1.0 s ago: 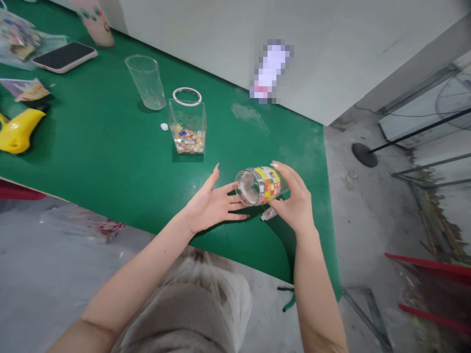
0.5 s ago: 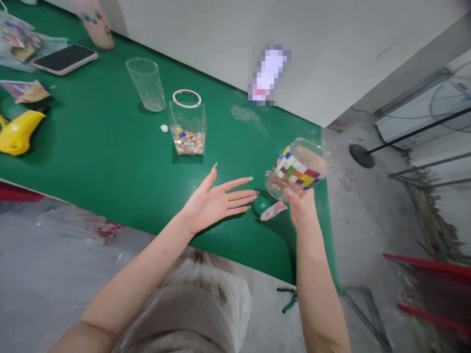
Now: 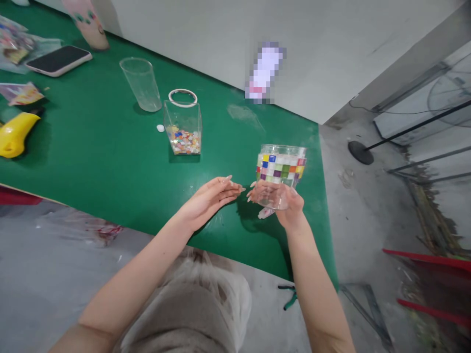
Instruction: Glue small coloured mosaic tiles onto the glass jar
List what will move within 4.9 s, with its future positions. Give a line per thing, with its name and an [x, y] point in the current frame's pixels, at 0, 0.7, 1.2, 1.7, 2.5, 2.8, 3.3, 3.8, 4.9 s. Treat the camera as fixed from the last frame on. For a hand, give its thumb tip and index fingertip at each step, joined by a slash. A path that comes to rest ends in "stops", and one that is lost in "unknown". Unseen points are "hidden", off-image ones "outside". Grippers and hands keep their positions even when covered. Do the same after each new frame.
glass jar with mosaic tiles: [279, 176] [279, 175] [273, 174] [269, 173] stops
left hand: [230, 180]/[234, 185] [223, 176]/[228, 180] [205, 170]/[206, 167] [186, 115]/[193, 117] [195, 150]/[193, 152] [193, 154]/[188, 152] [185, 157]/[188, 156] unknown

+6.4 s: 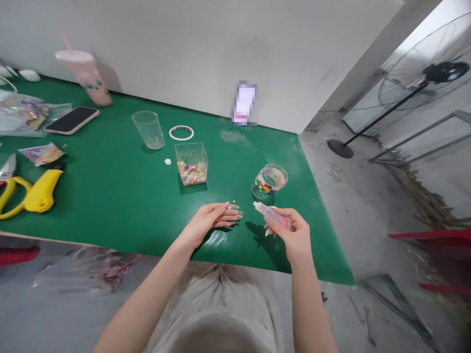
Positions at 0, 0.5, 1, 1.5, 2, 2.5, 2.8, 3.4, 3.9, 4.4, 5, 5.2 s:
pink glue tube: [273, 216] [265, 208] [261, 201] [260, 202] [261, 206] [258, 207] stops
left hand: [232, 203]/[237, 209] [232, 202]/[237, 209] [224, 197]/[239, 207] [219, 193]/[240, 202] [218, 193]/[242, 204] [219, 193]/[244, 205] [220, 193]/[243, 205] [220, 194]/[242, 204] [220, 195]/[242, 205] [221, 195]/[243, 205] [236, 209]/[244, 209] [237, 211]/[244, 210]
right hand: [267, 218]/[273, 211] [272, 203]/[270, 201] [259, 195]/[257, 197] [254, 195]/[252, 195] [250, 198]/[253, 205] [247, 201]/[249, 205] [246, 202]/[248, 204] stops

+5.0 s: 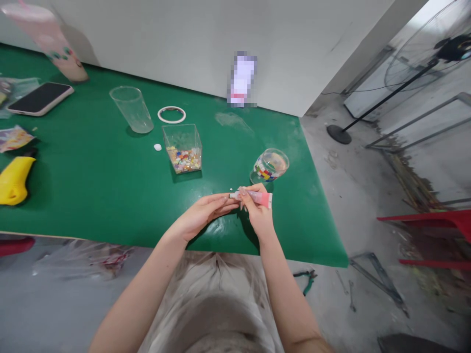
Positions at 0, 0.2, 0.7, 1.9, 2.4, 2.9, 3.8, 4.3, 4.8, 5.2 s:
pink glue tube: [253, 197] [253, 198] [251, 198] [250, 199] [250, 202] [248, 204] stops
right hand: [241, 190]/[244, 195] [240, 191]/[243, 194] [238, 192]/[241, 196] [237, 193]/[239, 195] [237, 195]/[236, 196] [236, 196]/[234, 199] stops

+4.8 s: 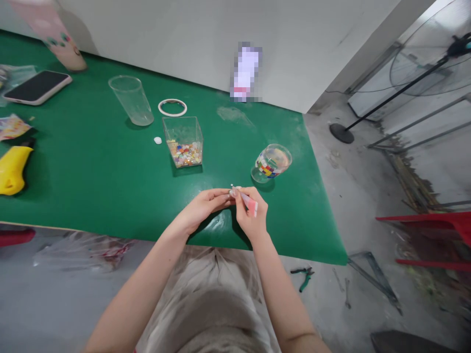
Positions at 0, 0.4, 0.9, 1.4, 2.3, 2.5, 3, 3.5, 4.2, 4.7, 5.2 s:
glass jar with mosaic tiles: [272, 164] [272, 164] [272, 164] [272, 164] [272, 164] [272, 164] [272, 164] [272, 164] [277, 166] [281, 168] [274, 179]
pink glue tube: [247, 201] [247, 201] [247, 202] [246, 203] [244, 204] [245, 205] [276, 200] [272, 193] [272, 194] [272, 194] hidden
small white mosaic tile: [231, 192] [231, 192] [231, 192] [232, 193] [231, 192] [230, 192] [228, 188] [227, 187] [226, 183] [232, 179] hidden
left hand: [235, 197]/[240, 194] [236, 197]/[240, 195] [235, 197]/[240, 195] [236, 197]/[240, 195] [235, 197]/[239, 195] [234, 197]/[239, 195] [233, 199]/[237, 192] [229, 197]/[234, 189] [227, 201]/[234, 184] [229, 203]/[237, 179] [249, 200]/[261, 182]
right hand: [236, 193]/[233, 196] [236, 193]/[233, 197] [236, 194]/[232, 197] [236, 195]/[232, 197] [237, 196]/[232, 199] [237, 195]/[232, 197] [261, 194]/[274, 191] [262, 192]/[271, 184] unknown

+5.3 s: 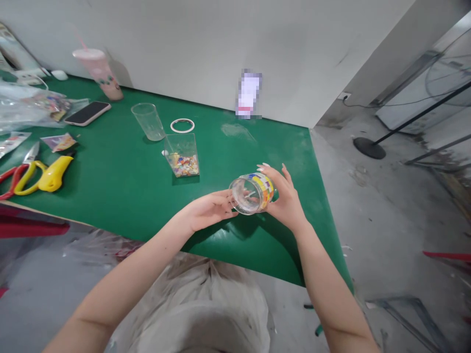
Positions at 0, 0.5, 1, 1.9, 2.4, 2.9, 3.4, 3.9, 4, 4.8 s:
glass jar with mosaic tiles: [252, 193] [251, 196] [250, 196] [249, 196] [248, 196] [249, 195] [250, 195] [257, 180] [263, 175] [263, 176]
right hand: [254, 198]/[258, 172] [254, 199]/[256, 174] [256, 199]/[256, 175] [256, 198]/[257, 176] [256, 198]/[256, 176] [258, 196]/[256, 175] [264, 195]/[259, 174] [254, 192]/[264, 170] [253, 190]/[265, 172] [250, 193]/[262, 174]

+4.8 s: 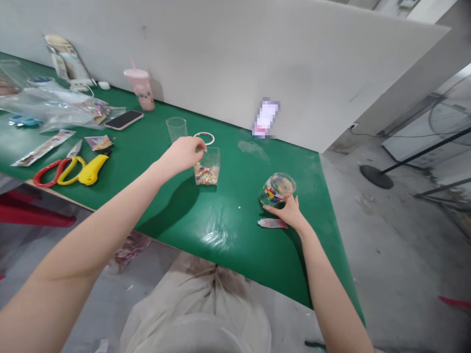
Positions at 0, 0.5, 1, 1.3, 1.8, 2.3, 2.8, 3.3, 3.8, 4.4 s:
left hand: [202, 155]/[206, 155] [209, 175]/[212, 175] [214, 185]/[210, 186] [214, 186]/[209, 186] [213, 188]/[210, 186] [208, 176]/[212, 176] [209, 170]/[210, 173] [216, 147]/[210, 149] [231, 215]/[232, 223] [234, 215]/[241, 219]
right hand: [263, 207]/[274, 189] [288, 211]/[301, 183] stops

